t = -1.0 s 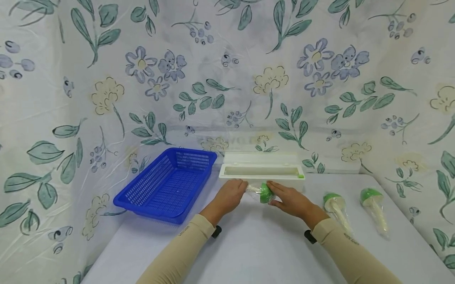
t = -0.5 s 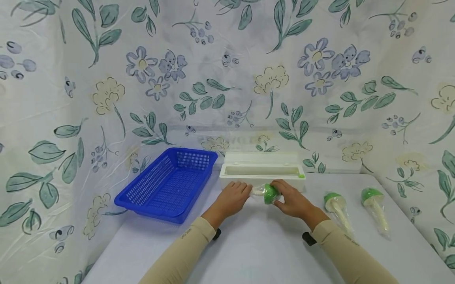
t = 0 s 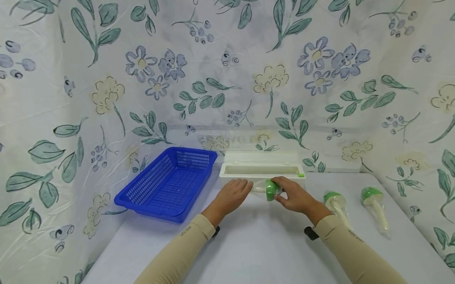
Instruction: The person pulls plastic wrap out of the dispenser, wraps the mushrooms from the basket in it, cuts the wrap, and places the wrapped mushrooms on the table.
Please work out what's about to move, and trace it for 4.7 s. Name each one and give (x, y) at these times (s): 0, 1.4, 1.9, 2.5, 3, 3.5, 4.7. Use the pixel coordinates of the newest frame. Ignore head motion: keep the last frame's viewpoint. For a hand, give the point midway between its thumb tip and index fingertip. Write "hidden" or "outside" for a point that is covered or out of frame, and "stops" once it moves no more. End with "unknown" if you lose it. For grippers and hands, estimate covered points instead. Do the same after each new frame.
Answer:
green-capped mushroom in plastic wrap: (264, 189) (256, 189) (260, 186) (257, 185) (255, 186) (258, 186) (263, 186)

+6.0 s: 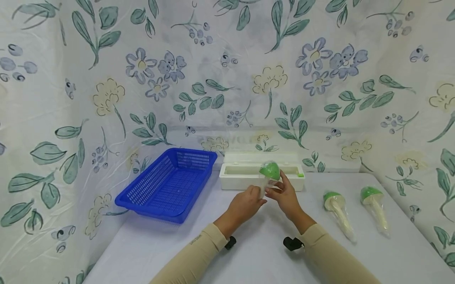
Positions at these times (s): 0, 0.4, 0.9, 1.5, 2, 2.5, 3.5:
green-capped mushroom in plastic wrap: (267, 181) (270, 182) (284, 182) (306, 183) (309, 199) (326, 200) (332, 205)
green-capped mushroom in plastic wrap: (338, 211) (338, 211) (338, 211) (338, 211) (338, 211) (358, 207) (351, 201)
green-capped mushroom in plastic wrap: (375, 208) (375, 208) (375, 208) (375, 208) (375, 208) (378, 207) (394, 212)
left hand: (250, 196) (253, 197) (232, 182) (225, 175) (222, 176) stops
right hand: (259, 178) (262, 176) (276, 175) (296, 177) (299, 189) (315, 192) (320, 196)

